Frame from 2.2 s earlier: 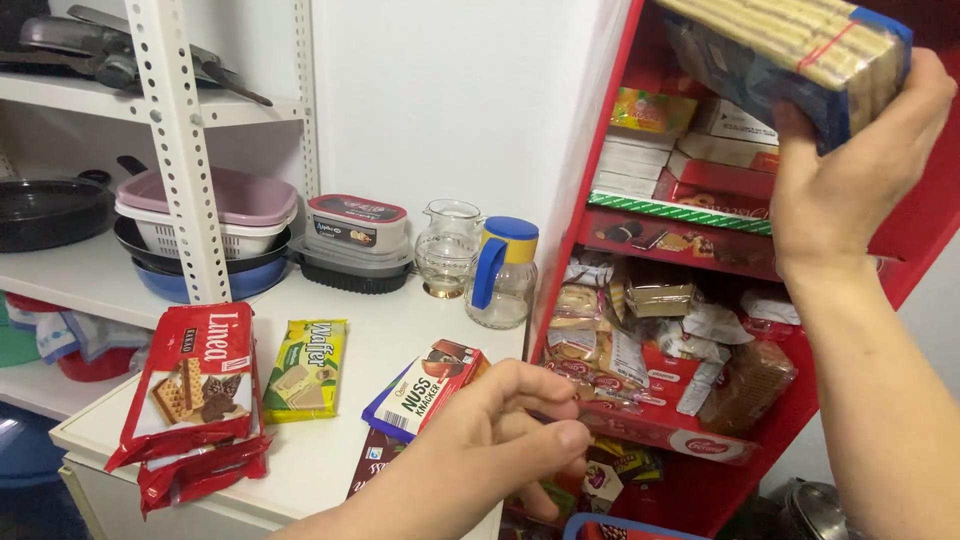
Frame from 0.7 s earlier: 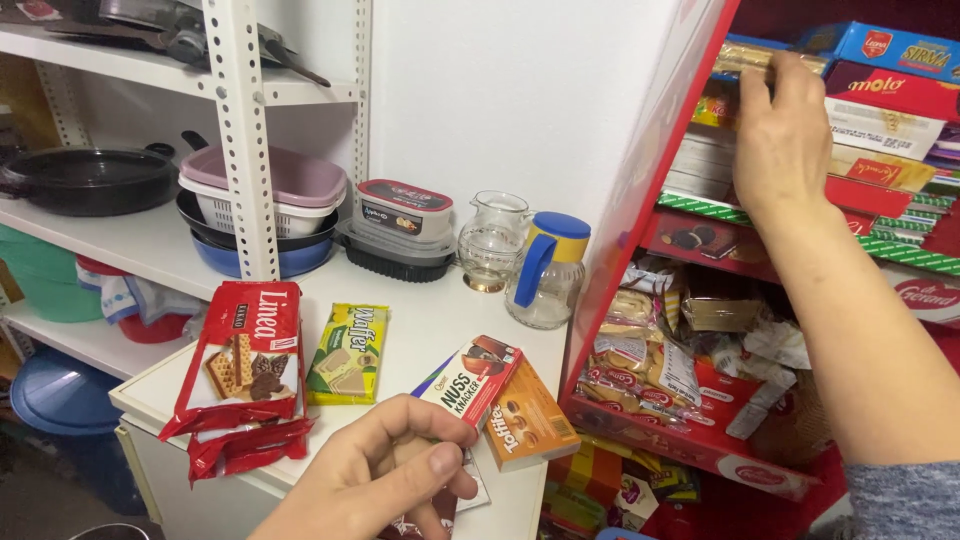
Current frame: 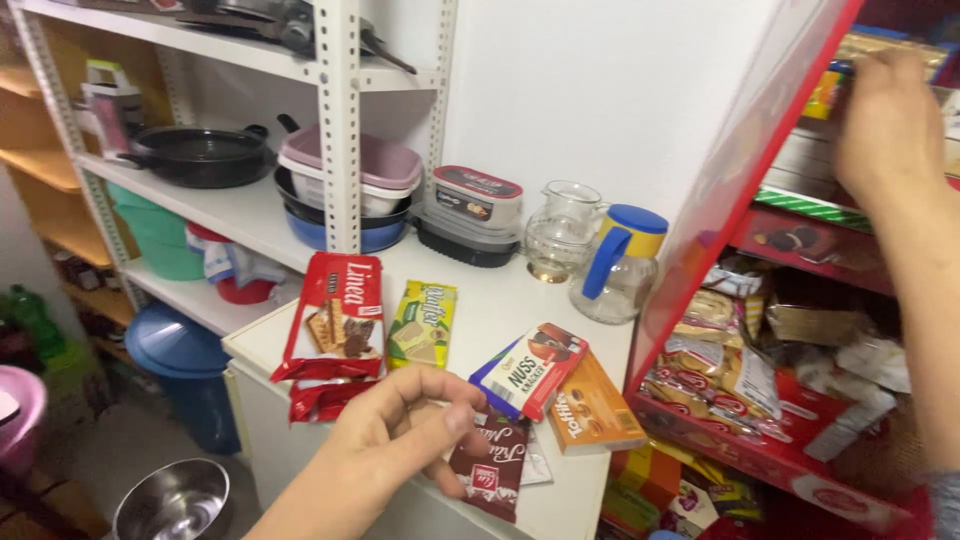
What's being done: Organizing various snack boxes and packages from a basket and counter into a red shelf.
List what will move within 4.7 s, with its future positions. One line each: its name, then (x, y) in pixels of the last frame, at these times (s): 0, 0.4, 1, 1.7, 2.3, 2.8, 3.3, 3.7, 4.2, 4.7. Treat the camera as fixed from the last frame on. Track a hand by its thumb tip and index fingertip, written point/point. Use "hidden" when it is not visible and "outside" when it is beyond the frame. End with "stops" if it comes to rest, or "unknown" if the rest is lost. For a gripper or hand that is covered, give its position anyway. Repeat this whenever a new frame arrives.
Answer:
blue and clear wafer pack: (888, 52) hidden hidden hidden hidden (926, 46) stops
pair of red Linea wafer packs: (336, 316) (336, 316) (329, 326) (334, 326) (388, 313) (554, 356) outside outside outside outside
left hand: (461, 406)/(472, 401) (263, 307)/(250, 306) (309, 320)/(307, 349) (316, 340)/(316, 357) (358, 291)/(357, 315) (544, 323)/(540, 309) (846, 326)/(840, 350) (754, 497)/(733, 464) (638, 469)/(630, 446) (643, 474)/(632, 451)
right hand: (858, 104)/(857, 72) (738, 155)/(738, 132) (360, 323)/(372, 341) (355, 320)/(370, 338) (414, 312)/(433, 305) (569, 494)/(616, 386) outside outside outside outside

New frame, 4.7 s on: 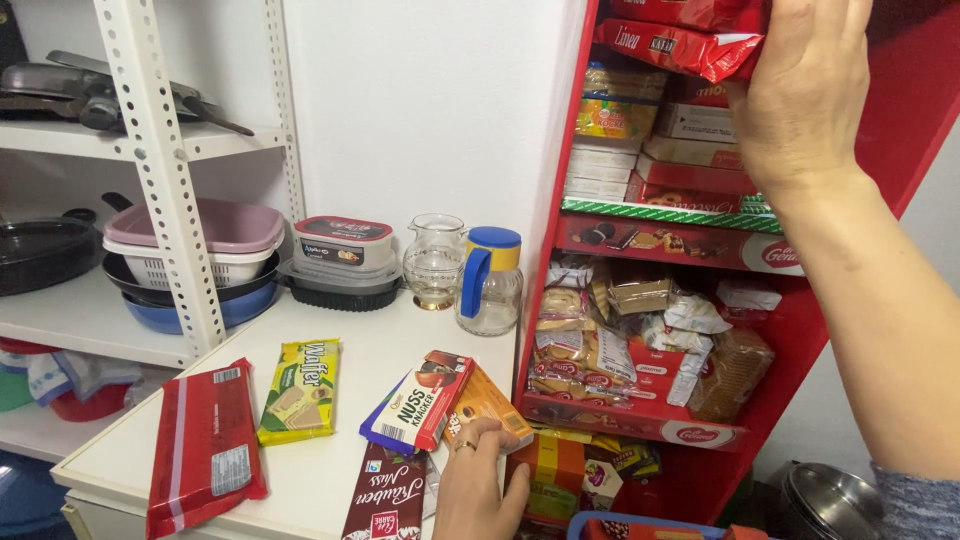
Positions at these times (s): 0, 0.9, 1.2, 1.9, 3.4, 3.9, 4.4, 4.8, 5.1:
pair of red Linea wafer packs: (682, 33) (655, 34) (651, 35) (630, 30) (606, 38) hidden hidden hidden hidden
left hand: (525, 466)/(514, 448) (526, 467)/(515, 448) (525, 468)/(515, 448) (525, 472)/(513, 449) (531, 479)/(520, 444) (523, 498)/(514, 477) (278, 461)/(197, 448) (281, 465)/(203, 446) (277, 469)/(205, 450)
right hand: (750, 51)/outside (725, 33)/outside (717, 28)/outside (689, 20)/outside (638, 84)/(623, 29) unknown

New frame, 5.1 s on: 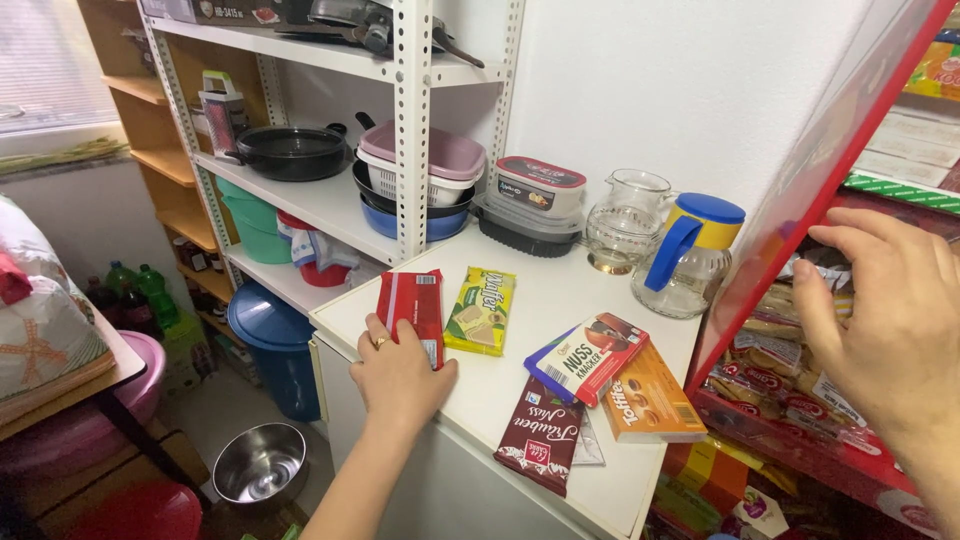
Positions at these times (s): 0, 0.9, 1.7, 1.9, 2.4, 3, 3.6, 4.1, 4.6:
single red Linea wafer pack: (410, 316) (429, 287) (661, 375) (718, 414) (873, 482) outside outside outside outside
left hand: (457, 363)/(409, 329) (378, 298)/(400, 293) (558, 356)/(608, 367) (605, 381)/(656, 403) (655, 334)/(768, 409) outside outside outside outside
right hand: (804, 259)/(821, 229) (807, 275)/(822, 247) (855, 362)/(855, 293) (896, 395)/(864, 322) outside outside unknown

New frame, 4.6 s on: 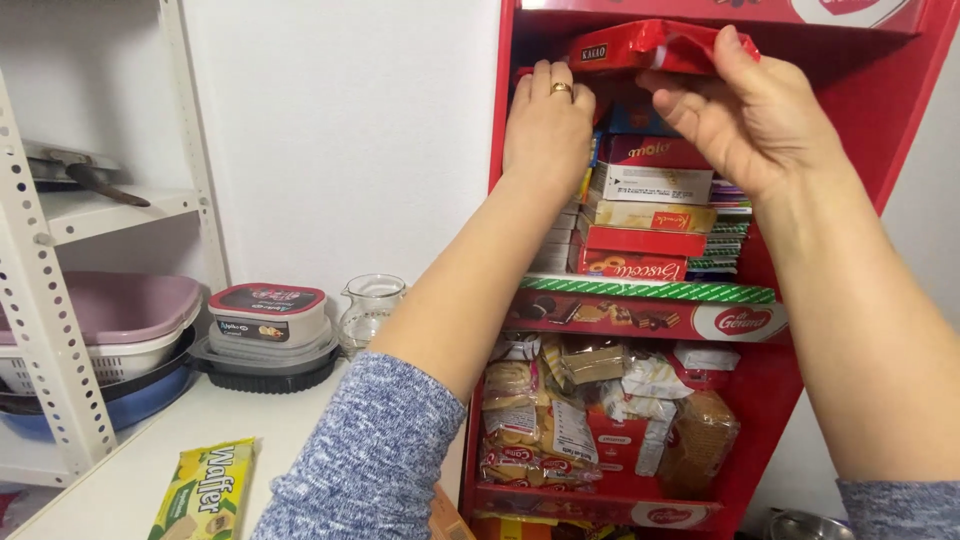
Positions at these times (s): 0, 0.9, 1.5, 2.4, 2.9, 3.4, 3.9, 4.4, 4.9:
single red Linea wafer pack: (653, 51) (553, 49) (534, 89) hidden hidden hidden hidden hidden hidden
stack of chocolate bars with purple Milka on top: (729, 195) (729, 195) (729, 195) (729, 195) (729, 195) (729, 195) (712, 185) (708, 179) (706, 176)
left hand: (577, 120)/(580, 85) (564, 166)/(552, 131) (537, 213)/(545, 202) (437, 384)/(443, 375) (598, 348)/(601, 298) (635, 319)/(600, 275) stops
right hand: (720, 30)/(678, 38) (563, 52)/(584, 66) (561, 107)/(588, 86) (614, 434)/(623, 397) (744, 389)/(751, 352) (797, 217)/(796, 193) (726, 199)/(735, 169) (714, 197)/(727, 167) (740, 160)/(734, 153)

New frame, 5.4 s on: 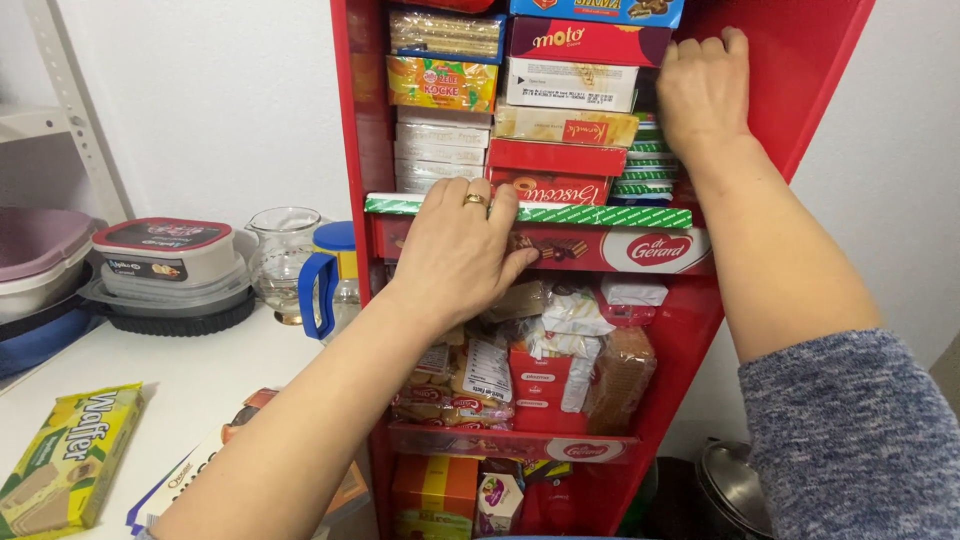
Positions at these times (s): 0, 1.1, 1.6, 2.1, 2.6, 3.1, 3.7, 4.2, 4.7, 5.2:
stack of chocolate bars with purple Milka on top: hidden (694, 178) (169, 356) outside outside outside stops
stack of chocolate bars with Nuss Knacker on top: (202, 461) (202, 461) (202, 461) (202, 461) (202, 461) (202, 461) (202, 461) (218, 474) (161, 490) outside
left hand: (539, 253)/(507, 190) (524, 240)/(492, 257) (210, 301)/(265, 306) outside outside outside (181, 439)/(132, 423) (239, 512)/(206, 435) (182, 523)/(136, 466) outside
right hand: (685, 77)/(679, 71) (791, 223)/(837, 207) (193, 425)/(224, 422) (216, 445)/(208, 429) (276, 464)/(276, 439) (318, 474)/(325, 454) (322, 527)/(337, 499) outside/(395, 514) outside outside

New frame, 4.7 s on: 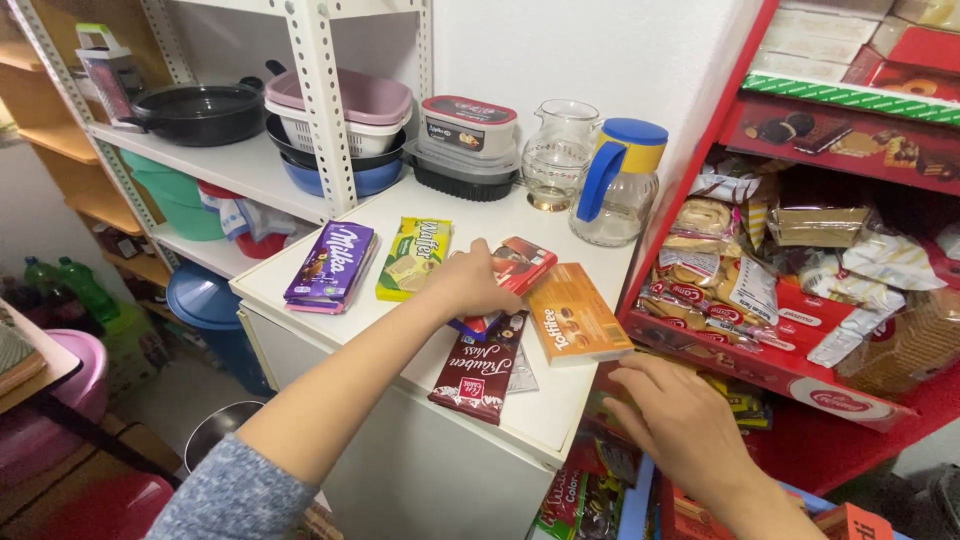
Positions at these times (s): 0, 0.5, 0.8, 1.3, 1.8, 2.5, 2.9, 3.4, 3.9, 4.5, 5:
stack of chocolate bars with Nuss Knacker on top: (502, 285) (489, 356) (487, 362) (486, 363) (494, 355) (574, 365) (679, 390) (798, 430) (952, 475) outside outside
left hand: (525, 308)/(485, 265) (517, 364)/(466, 310) (495, 347)/(461, 346) (470, 364)/(466, 373) (483, 355)/(488, 360) (564, 408)/(557, 361) (682, 424)/(665, 382) (805, 445)/(805, 405) (953, 450)/(950, 435) outside (720, 387)/(711, 356)
right hand: (609, 405)/(615, 380) (499, 449)/(513, 418) (493, 430)/(512, 405) (503, 422)/(516, 394) (525, 415)/(539, 374) (618, 396)/(587, 387) (715, 446)/(722, 404) (849, 505)/(855, 459) outside outside outside

